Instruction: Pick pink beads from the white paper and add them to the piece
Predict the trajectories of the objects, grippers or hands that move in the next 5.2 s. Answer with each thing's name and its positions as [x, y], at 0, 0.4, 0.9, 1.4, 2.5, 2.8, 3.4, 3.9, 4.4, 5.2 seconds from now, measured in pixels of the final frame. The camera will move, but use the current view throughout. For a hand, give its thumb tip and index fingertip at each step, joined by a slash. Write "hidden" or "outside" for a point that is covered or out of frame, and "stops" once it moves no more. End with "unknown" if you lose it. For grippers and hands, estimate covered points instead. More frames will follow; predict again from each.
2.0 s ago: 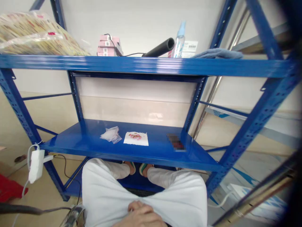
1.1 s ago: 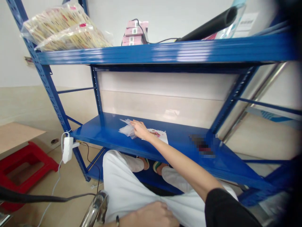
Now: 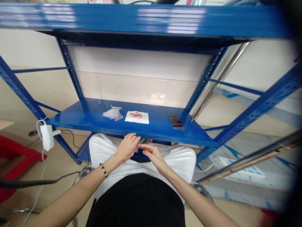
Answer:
small clear plastic bag: [137, 148] [136, 151] hidden hidden [126, 136] [130, 146] [132, 143] [134, 144] [138, 151] [129, 142]
pink bead: hidden hidden hidden hidden hidden hidden [147, 114] [139, 136] [140, 149] hidden
left hand: [136, 144]/[141, 138] [138, 149]/[142, 146] [139, 159]/[144, 157] [140, 158]/[143, 157] [135, 135]/[131, 139] [140, 141]/[136, 144] [143, 143]/[138, 145] [143, 148]/[137, 148] [145, 155]/[140, 154] [137, 135]/[133, 138]
right hand: [143, 151]/[137, 145] [145, 154]/[136, 149] [140, 166]/[134, 163] [140, 165]/[138, 165] [147, 142]/[141, 134] [148, 113]/[147, 114] [148, 114]/[147, 114] [140, 134]/[140, 135] [141, 148]/[140, 149] [150, 120]/[149, 121]

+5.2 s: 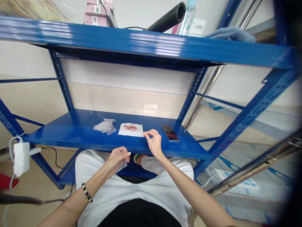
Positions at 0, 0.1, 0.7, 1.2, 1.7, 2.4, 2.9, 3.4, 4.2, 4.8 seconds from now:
small clear plastic bag: [121, 162] [120, 162] [123, 160] [124, 161] [131, 170] [134, 179] [128, 174] [119, 165] [121, 165] [124, 163]
pink bead: hidden hidden hidden [142, 124] [137, 169] hidden hidden hidden hidden hidden
left hand: [131, 153]/[126, 157] [131, 153]/[126, 157] [135, 159]/[129, 161] [137, 164]/[130, 164] [136, 176]/[133, 174] [141, 184]/[138, 183] [142, 175]/[135, 175] [130, 155]/[125, 158] [134, 159]/[128, 162] [136, 162]/[129, 164]
right hand: [144, 134]/[143, 135] [142, 128]/[141, 129] [138, 128]/[137, 128] [142, 123]/[141, 123] [136, 168]/[136, 170] [136, 171]/[133, 175] [143, 143]/[142, 146] [139, 127]/[138, 128] unknown

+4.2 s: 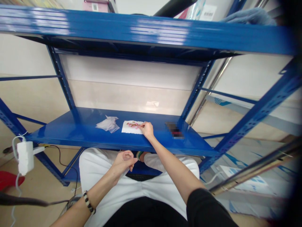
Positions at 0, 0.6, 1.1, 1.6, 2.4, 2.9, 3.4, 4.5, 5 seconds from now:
small clear plastic bag: [126, 163] [129, 161] [128, 165] [128, 157] [138, 167] [139, 175] [124, 164] [128, 155] [126, 159]
pink bead: hidden hidden hidden [142, 122] [144, 162] hidden hidden hidden hidden
left hand: [140, 157]/[133, 159] [142, 160]/[135, 162] [133, 150]/[133, 152] [141, 160]/[136, 159] [149, 174]/[142, 169] [145, 166]/[143, 166] [129, 152]/[126, 154] [140, 159]/[135, 158] [138, 153]/[134, 155]

